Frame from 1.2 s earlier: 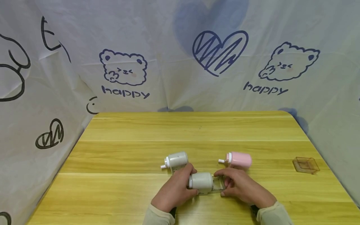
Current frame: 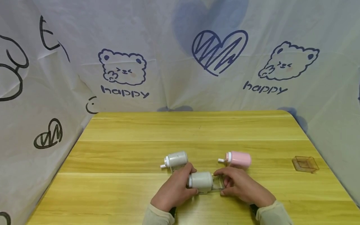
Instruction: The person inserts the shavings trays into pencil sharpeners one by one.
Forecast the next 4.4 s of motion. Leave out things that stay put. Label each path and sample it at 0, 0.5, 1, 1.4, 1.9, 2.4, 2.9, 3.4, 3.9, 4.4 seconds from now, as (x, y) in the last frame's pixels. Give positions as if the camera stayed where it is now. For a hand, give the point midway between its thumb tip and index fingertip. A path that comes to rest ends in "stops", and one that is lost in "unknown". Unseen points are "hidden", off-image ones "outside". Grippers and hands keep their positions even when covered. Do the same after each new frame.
clear grey shavings tray: (218, 182) (217, 184) (215, 186) (214, 186) (212, 188) (212, 189) (211, 190) hidden hidden hidden
right hand: (214, 180) (213, 181) (211, 182) (209, 181) (207, 181) (207, 181) (207, 181) (204, 181) stops

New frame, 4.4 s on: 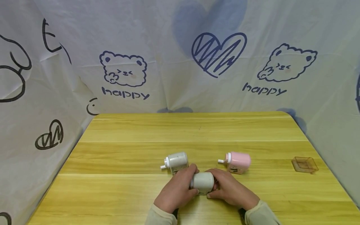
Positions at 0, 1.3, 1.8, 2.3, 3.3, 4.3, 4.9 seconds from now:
grey pencil sharpener: (203, 182) (207, 164) stops
clear pinkish-brown shavings tray: (304, 165) (304, 165) (304, 165) (304, 165) (303, 165) (277, 173) (255, 189)
left hand: (197, 180) (199, 160) (199, 161) (194, 169) (197, 172) stops
right hand: (202, 181) (211, 168) (218, 170) (259, 160) (299, 162) (273, 168) (256, 185)

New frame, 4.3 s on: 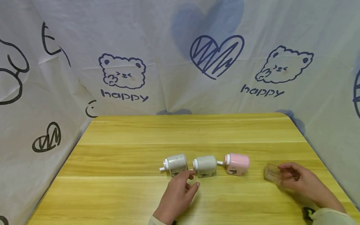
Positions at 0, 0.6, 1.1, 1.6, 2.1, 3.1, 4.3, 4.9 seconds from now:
pink pencil sharpener: (237, 164) (237, 164) (237, 164) (237, 164) (243, 163) (244, 162) (212, 188) (212, 187)
clear pinkish-brown shavings tray: (276, 174) (254, 190) (244, 194) (243, 197) (242, 197) (242, 196) (238, 195) (234, 192)
left hand: (196, 174) (198, 175) (205, 176) (229, 159) (235, 161) (231, 158) (202, 183) (202, 182)
right hand: (272, 169) (255, 186) (245, 190) (244, 194) (243, 194) (242, 193) (239, 192) (234, 189)

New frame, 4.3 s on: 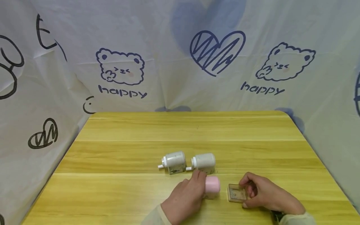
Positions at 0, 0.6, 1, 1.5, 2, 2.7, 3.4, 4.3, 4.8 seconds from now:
pink pencil sharpener: (210, 186) (211, 186) (212, 184) (212, 184) (212, 184) (212, 184) (213, 184) (216, 184) (239, 179)
clear pinkish-brown shavings tray: (237, 193) (233, 191) (230, 191) (226, 189) (224, 191) (222, 189) (219, 192) hidden hidden
left hand: (200, 182) (201, 180) (202, 178) (202, 178) (202, 178) (203, 178) (202, 176) (205, 178) (227, 173)
right hand: (238, 190) (233, 187) (230, 187) (226, 187) (223, 186) (220, 184) (215, 183) (209, 182) (242, 179)

